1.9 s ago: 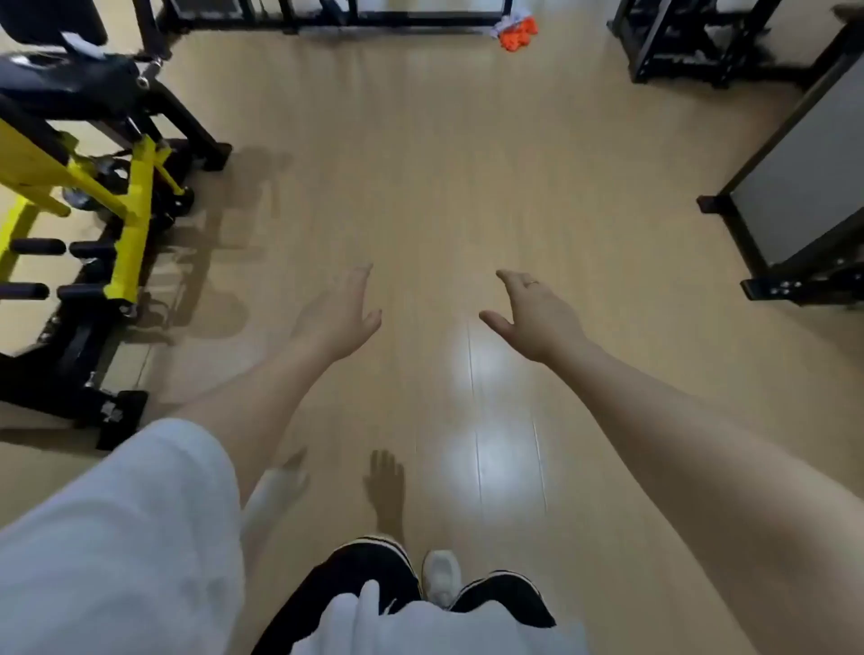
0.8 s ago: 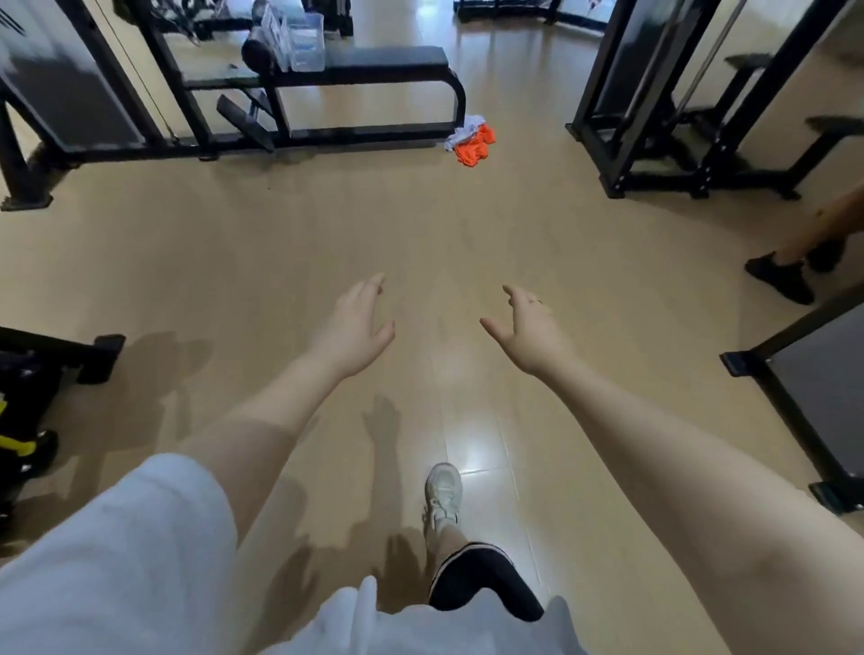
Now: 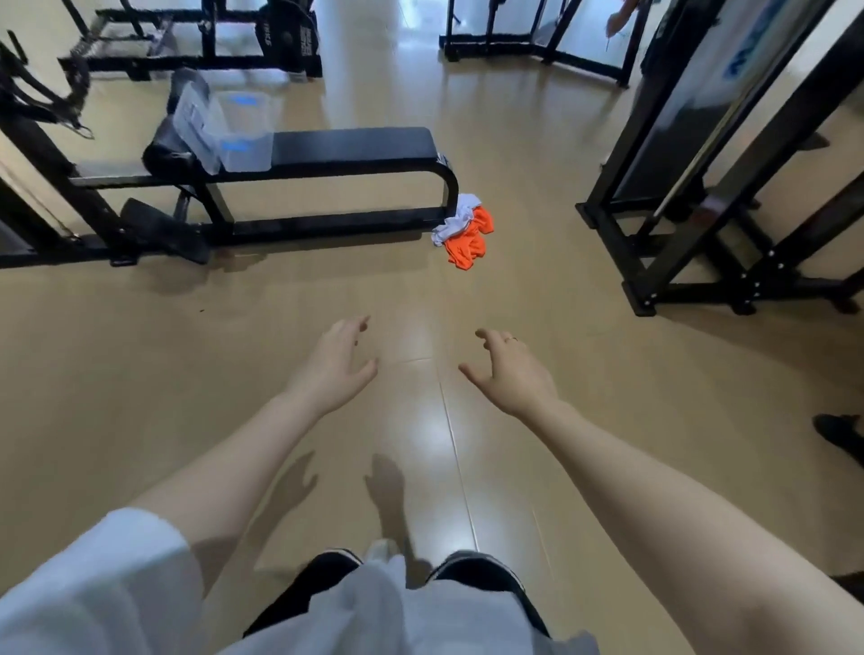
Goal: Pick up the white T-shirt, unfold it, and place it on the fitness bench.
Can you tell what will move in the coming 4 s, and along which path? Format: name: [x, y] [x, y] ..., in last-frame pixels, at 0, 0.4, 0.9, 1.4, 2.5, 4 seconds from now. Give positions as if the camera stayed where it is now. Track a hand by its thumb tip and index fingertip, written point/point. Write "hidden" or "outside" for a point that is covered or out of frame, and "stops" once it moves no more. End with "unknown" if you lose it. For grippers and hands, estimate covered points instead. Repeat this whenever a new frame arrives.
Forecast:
white sleeveless T-shirt: [456, 219] [456, 219] [456, 219] [456, 219] [475, 185] [485, 59]
left hand: [376, 353]/[366, 310] [459, 189]/[456, 167] [456, 107]/[449, 97] [483, 81]/[479, 90] [474, 162]/[473, 162] [475, 12]/[468, 14]
right hand: [464, 360]/[478, 330] [519, 198]/[531, 189] [489, 107]/[495, 107] [500, 96]/[504, 101] [487, 161]/[488, 159] [506, 3]/[507, 2]

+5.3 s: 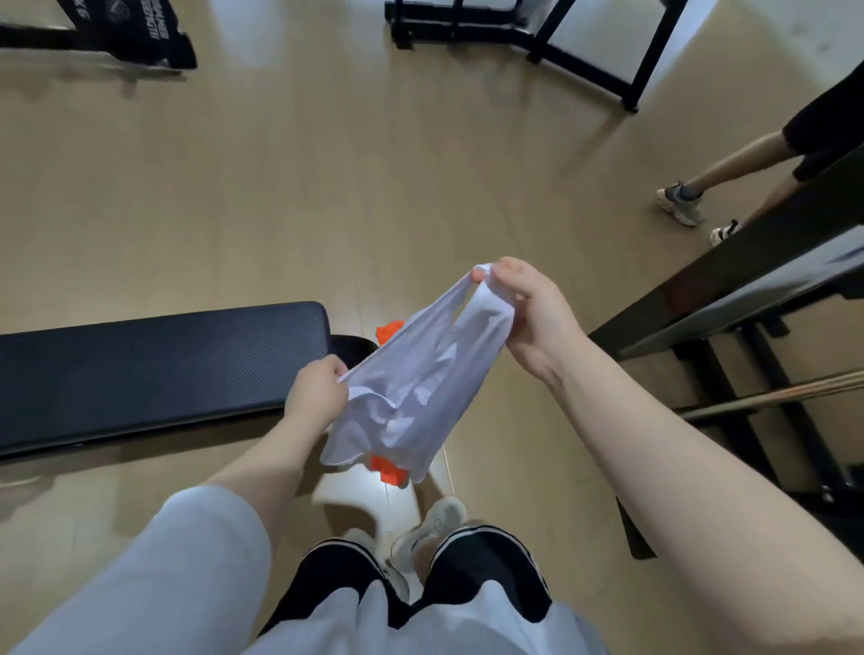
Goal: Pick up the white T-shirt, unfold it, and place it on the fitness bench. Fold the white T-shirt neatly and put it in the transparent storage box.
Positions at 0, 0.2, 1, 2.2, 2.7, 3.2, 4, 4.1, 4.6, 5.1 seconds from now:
white sleeveless T-shirt: [419, 385] [441, 363] [460, 298] [375, 309] [196, 314] [88, 340] [150, 344] [163, 345] [178, 334] [171, 345]
left hand: [332, 386]/[343, 381] [351, 348]/[364, 345] [433, 284]/[423, 271] [340, 184]/[362, 183] [124, 258]/[151, 265] outside [226, 326]/[244, 322] [250, 327]/[265, 324] [265, 320]/[262, 323] [250, 361]/[254, 356]
right hand: [485, 271]/[493, 274] [498, 296]/[490, 282] [551, 278]/[540, 273] [463, 327]/[453, 328] [177, 360]/[169, 361] outside [302, 334]/[301, 335] [324, 337]/[325, 334] [318, 333]/[321, 334] [306, 355]/[315, 361]

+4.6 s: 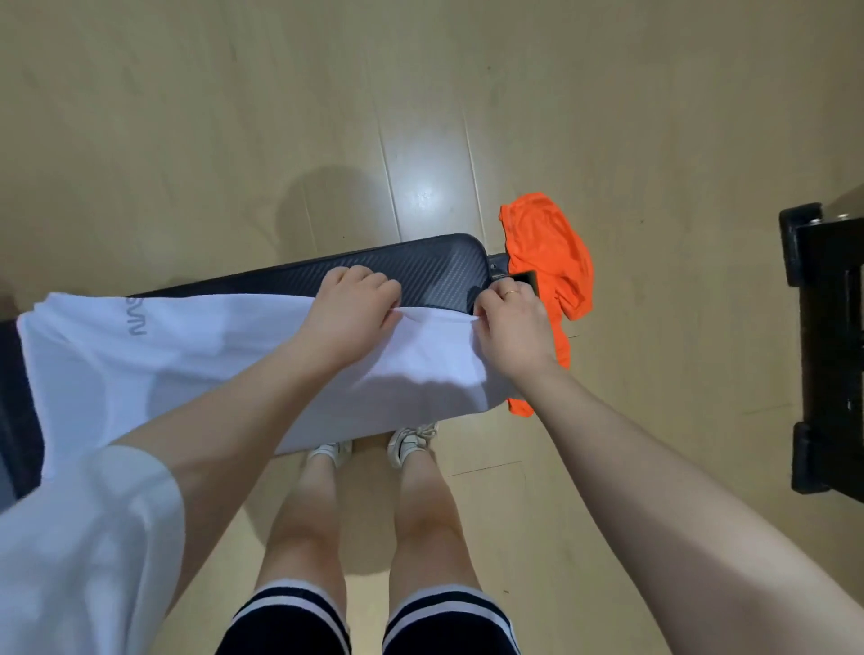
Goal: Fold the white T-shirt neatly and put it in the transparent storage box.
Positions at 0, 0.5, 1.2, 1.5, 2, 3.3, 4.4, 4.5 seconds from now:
white sleeveless T-shirt: [257, 362] [252, 378] [312, 362] [296, 361] [275, 364] [161, 354] [257, 321] [256, 332]
left hand: [394, 304]/[387, 304] [378, 371]/[378, 351] [347, 278]/[344, 288] [303, 272]/[303, 253] [142, 359]/[130, 341] outside [237, 176]/[236, 188] [259, 210]/[241, 185]
right hand: [485, 315]/[485, 311] [474, 366]/[484, 367] [548, 220]/[561, 234] [482, 254]/[502, 218] [292, 282]/[285, 269] [122, 245]/[94, 211] [377, 178]/[377, 169] [373, 222]/[377, 179]

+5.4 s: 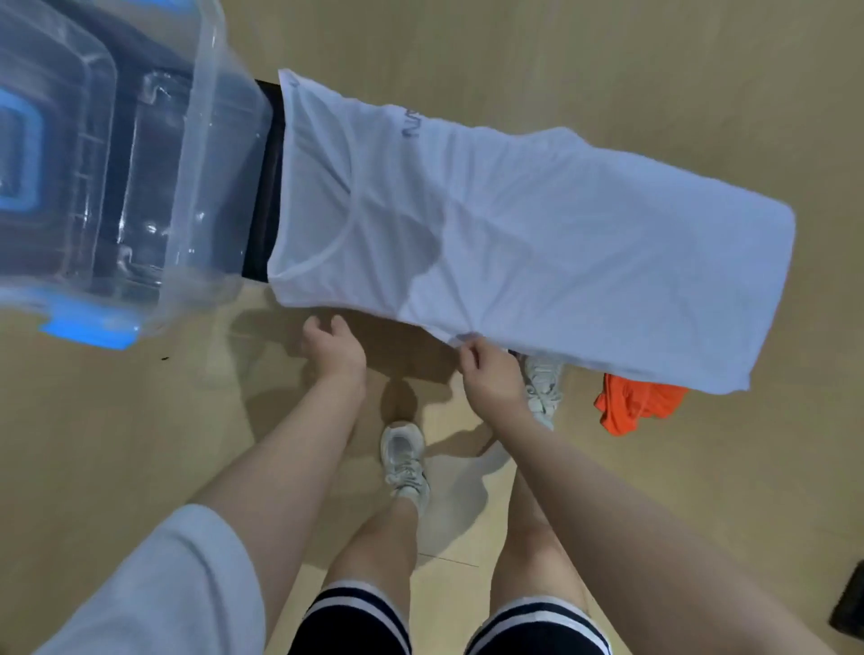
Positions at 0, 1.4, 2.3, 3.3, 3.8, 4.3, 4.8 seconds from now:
white sleeveless T-shirt: [520, 243] [497, 254] [533, 276] [534, 264] [532, 271] [540, 294] [552, 277]
left hand: [333, 316]/[314, 316] [562, 372]/[554, 363] [619, 387]/[625, 387] [591, 410]/[570, 405] [472, 340]/[451, 324] [451, 380]/[462, 381] [465, 331]/[451, 339]
right hand: [464, 342]/[460, 352] [686, 391]/[687, 383] [750, 401]/[750, 412] [686, 431]/[666, 428] [592, 366]/[593, 359] [611, 414]/[612, 418] [664, 383]/[695, 397]

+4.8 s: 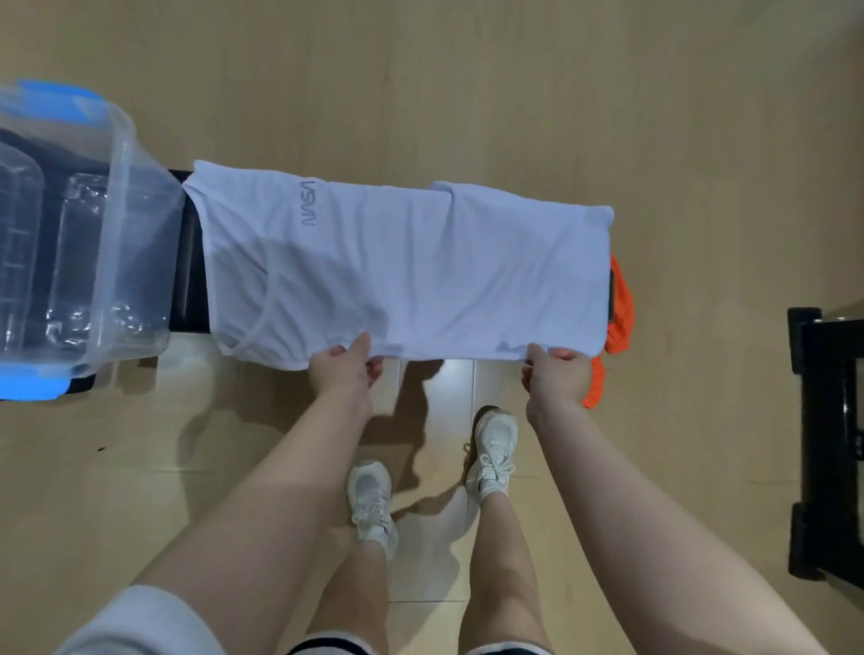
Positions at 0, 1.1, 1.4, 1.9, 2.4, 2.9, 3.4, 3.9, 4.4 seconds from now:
white sleeveless T-shirt: [405, 270] [491, 264] [502, 259] [506, 253] [449, 250] [383, 259] [345, 240] [370, 221] [401, 198]
left hand: [366, 336]/[356, 345] [549, 336]/[554, 324] [564, 299]/[553, 301] [552, 288]/[541, 289] [407, 322]/[397, 306] [267, 334]/[279, 346] [194, 335]/[197, 339] [332, 212]/[337, 207] [413, 174]/[416, 181]
right hand: [531, 348]/[551, 351] [585, 352]/[579, 353] [622, 315]/[624, 314] [629, 314]/[641, 332] [480, 314]/[471, 308] [392, 286]/[383, 273] [372, 288]/[374, 285] [448, 195]/[439, 192] [441, 195]/[451, 206]

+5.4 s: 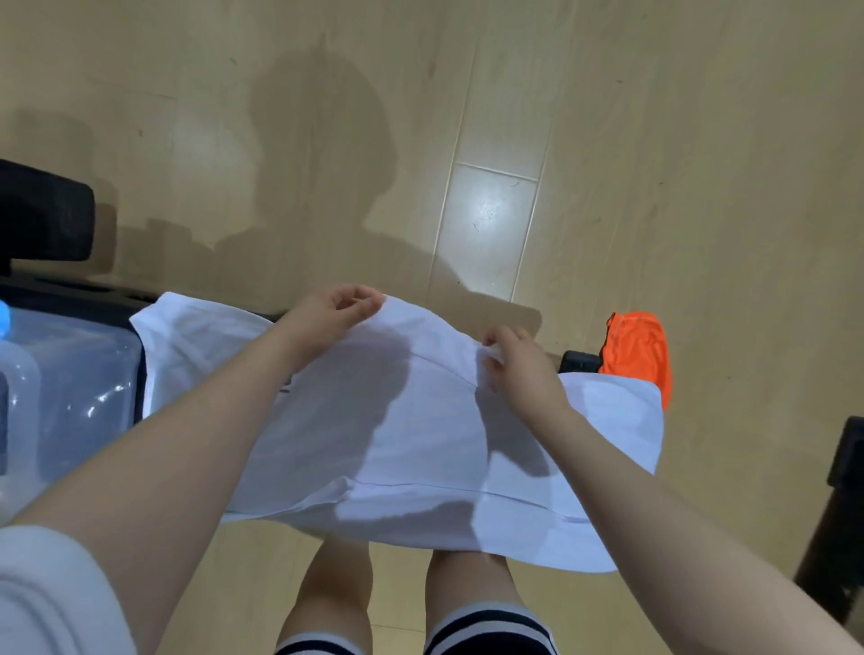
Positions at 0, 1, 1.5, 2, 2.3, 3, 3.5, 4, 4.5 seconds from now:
white sleeveless T-shirt: [385, 432] [382, 472] [374, 455] [420, 454] [465, 490] [427, 477] [426, 471] [434, 473] [413, 464]
left hand: [389, 299]/[388, 302] [350, 381]/[348, 376] [434, 453]/[439, 429] [541, 419]/[529, 403] [574, 435]/[578, 425] [535, 449]/[559, 412] [542, 397]/[528, 389] [544, 394]/[537, 373] [479, 423]/[476, 407]
right hand: [493, 355]/[487, 345] [494, 424]/[506, 420] [589, 432]/[584, 413] [609, 382]/[596, 376] [718, 419]/[740, 430] [621, 422]/[643, 459] [683, 447]/[684, 453] [694, 451]/[700, 444] [630, 459]/[630, 445]

